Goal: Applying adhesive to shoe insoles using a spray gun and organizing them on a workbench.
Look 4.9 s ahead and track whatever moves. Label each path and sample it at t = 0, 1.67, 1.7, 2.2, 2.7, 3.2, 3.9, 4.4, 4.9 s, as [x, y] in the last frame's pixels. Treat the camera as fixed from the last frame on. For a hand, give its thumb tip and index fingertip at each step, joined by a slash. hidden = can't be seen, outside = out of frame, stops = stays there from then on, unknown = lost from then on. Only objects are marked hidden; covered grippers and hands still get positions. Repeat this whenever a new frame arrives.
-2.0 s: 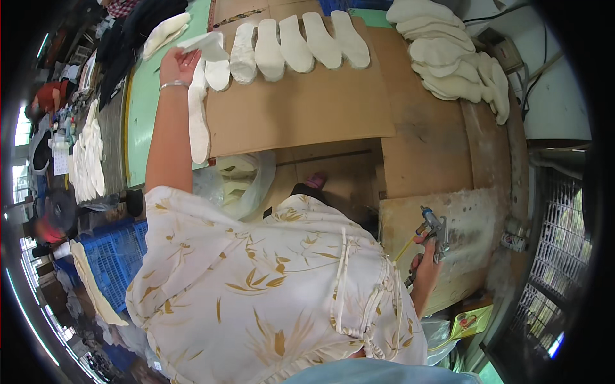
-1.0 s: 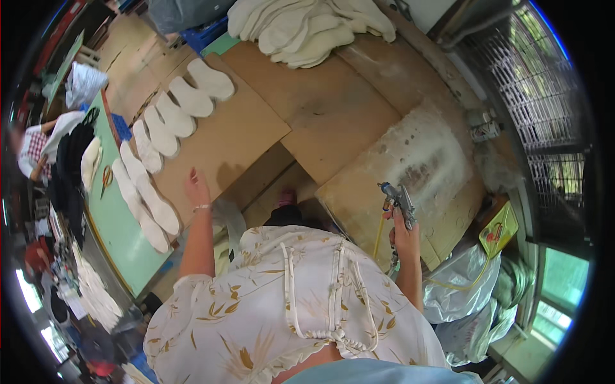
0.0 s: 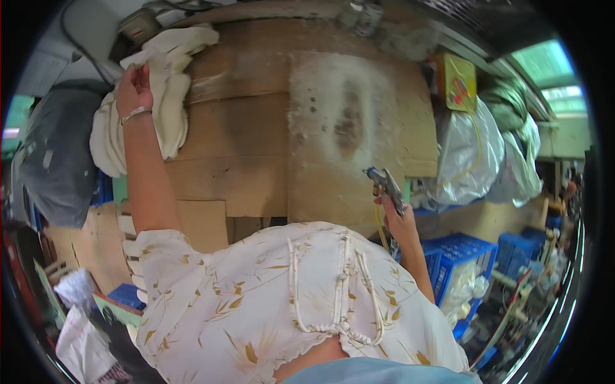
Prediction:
metal spray gun: [387, 188] [416, 149] [417, 148] [418, 154] [411, 162] [409, 199] [415, 153] [415, 186] [406, 192]
white insole: [147, 60] [344, 122] stops
left hand: [132, 67]/[134, 68] [351, 170]/[346, 170] stops
right hand: [385, 199]/[380, 201] [409, 161]/[407, 164] [409, 158]/[408, 163] [411, 165]/[410, 169] [405, 175]/[406, 179] [405, 212]/[408, 213] [409, 165]/[409, 170] [412, 196]/[412, 200] [402, 203]/[405, 204]

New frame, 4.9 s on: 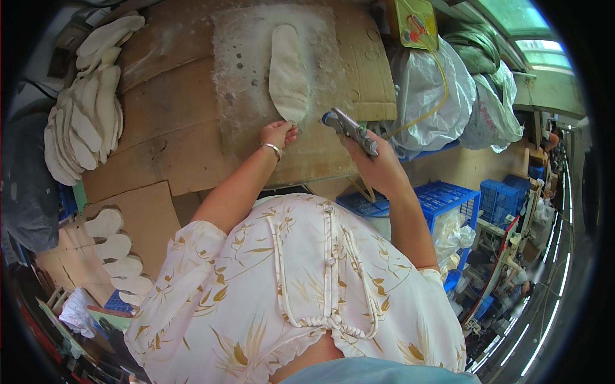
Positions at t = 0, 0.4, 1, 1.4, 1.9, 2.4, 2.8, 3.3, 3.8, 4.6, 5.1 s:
metal spray gun: [351, 132] [359, 83] [354, 135] [306, 132] [283, 142] [277, 144] [305, 117] [334, 112] [314, 109] [296, 116] [306, 127]
white insole: [288, 74] [290, 74] [227, 58] [109, 189] [129, 292] [182, 273] [182, 282] [182, 282] hidden hidden hidden
white insole: hidden hidden hidden hidden hidden hidden hidden hidden [65, 151] [63, 137] [87, 111]
left hand: [290, 122]/[291, 123] [292, 122]/[291, 123] [187, 114]/[187, 109] [111, 270]/[111, 265] [145, 328]/[143, 327] [211, 290]/[208, 288] [200, 253]/[199, 251] [79, 184]/[90, 183] [62, 179]/[72, 174] [77, 131]/[76, 155] [83, 137]/[87, 133]
right hand: [347, 145]/[353, 147] [353, 97]/[357, 104] [358, 145]/[348, 142] [315, 142]/[308, 140] [292, 151]/[289, 148] [285, 153]/[284, 148] [307, 139]/[302, 131] [330, 122]/[326, 118] [312, 119]/[313, 119] [293, 127]/[292, 123] [303, 139]/[301, 135]

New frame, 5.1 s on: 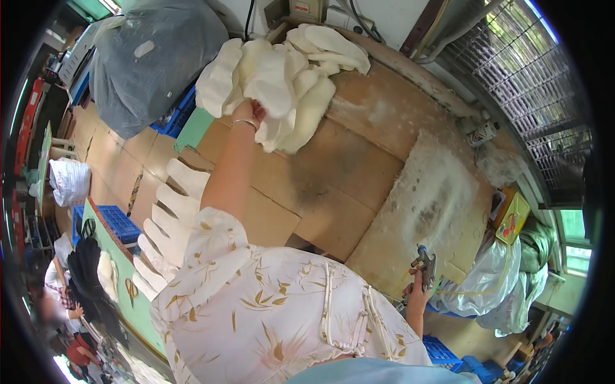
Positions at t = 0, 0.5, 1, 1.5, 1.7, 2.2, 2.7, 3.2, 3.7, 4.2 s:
metal spray gun: [426, 267] [421, 275] [419, 269] [426, 279] [426, 285] [434, 299] [448, 322] [451, 322] [437, 318] [438, 312]
white insole: [271, 84] [282, 93] [282, 93] [299, 97] [299, 97] [368, 100] [456, 175] [433, 200] stops
white insole: [220, 77] [220, 74] [244, 61] [246, 74] [246, 74] hidden hidden hidden hidden hidden
left hand: [250, 100]/[255, 99] [240, 98]/[212, 87] [262, 89]/[250, 72] [299, 119]/[286, 122] [317, 132]/[310, 142] [365, 97]/[354, 93] [444, 194]/[439, 186] [413, 227]/[409, 226] stops
right hand: [419, 273]/[418, 268] [416, 281]/[415, 276] [414, 276]/[415, 270] [420, 284]/[421, 277] [420, 289]/[422, 283] [427, 304]/[427, 298] [440, 328]/[441, 321] [444, 330]/[445, 323] [431, 326]/[432, 323] [433, 320]/[434, 319]

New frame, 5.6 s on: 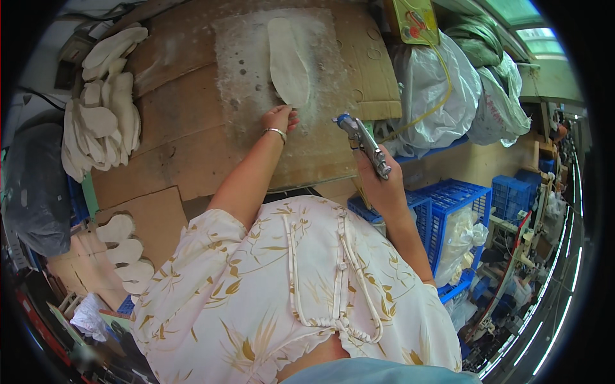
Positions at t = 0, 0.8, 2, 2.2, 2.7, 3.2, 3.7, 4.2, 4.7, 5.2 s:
metal spray gun: [363, 144] [357, 132] [346, 89] [342, 85] [342, 63] [343, 80] [368, 89] [365, 120] [263, 158] [270, 150]
white insole: [288, 63] [288, 64] [289, 65] [289, 65] [289, 65] [287, 65] [282, 60] [153, 111] [114, 298] [182, 285]
right hand: [357, 157]/[363, 158] [353, 145]/[359, 146] [341, 102]/[348, 108] [336, 97]/[345, 104] [334, 74]/[342, 83] [340, 93]/[350, 99] [369, 102]/[367, 106] [373, 132]/[362, 130] [275, 168]/[270, 164] [281, 158]/[276, 157]

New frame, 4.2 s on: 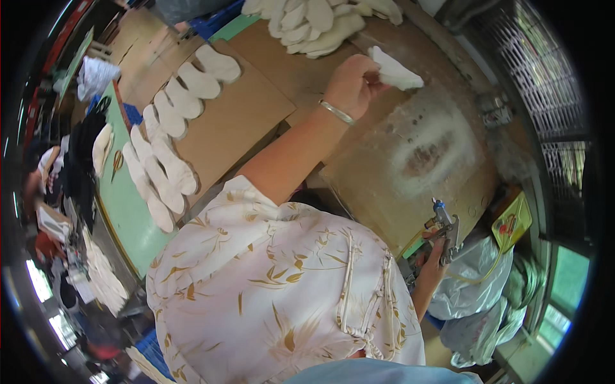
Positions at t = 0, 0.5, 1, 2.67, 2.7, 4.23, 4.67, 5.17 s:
metal spray gun: [446, 228] [387, 172] [394, 174] [427, 217] [427, 220] [452, 194] [455, 187] [434, 203]
white insole: [395, 70] [161, 82] [191, 152] hidden hidden hidden hidden hidden
white insole: [320, 13] [320, 13] [320, 13] [444, 51] [455, 61] [423, 158] stops
left hand: [372, 65]/[377, 64] [150, 89]/[149, 90] [208, 173]/[208, 173] [438, 31]/[437, 30] [450, 40]/[451, 39] [389, 181]/[385, 183] stops
right hand: [443, 238]/[437, 232] [386, 184]/[382, 179] [395, 185]/[389, 182] [415, 219]/[411, 221] [415, 222]/[411, 224] [444, 195]/[440, 201] [449, 187]/[443, 195] [426, 205]/[423, 213]

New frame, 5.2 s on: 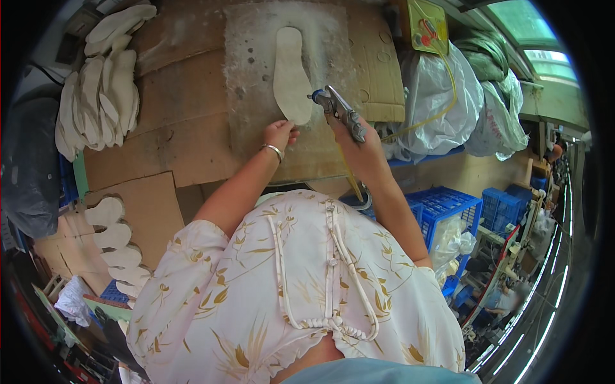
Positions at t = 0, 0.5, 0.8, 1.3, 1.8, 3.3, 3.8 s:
metal spray gun: [339, 111] [343, 142] [348, 152] [351, 129] [350, 93] [352, 145] [356, 88]
right hand: [334, 125]/[340, 130] [339, 155]/[347, 162] [344, 165]/[350, 168] [347, 142]/[351, 146] [343, 105]/[349, 114] [348, 157]/[355, 160] [350, 105]/[354, 112]

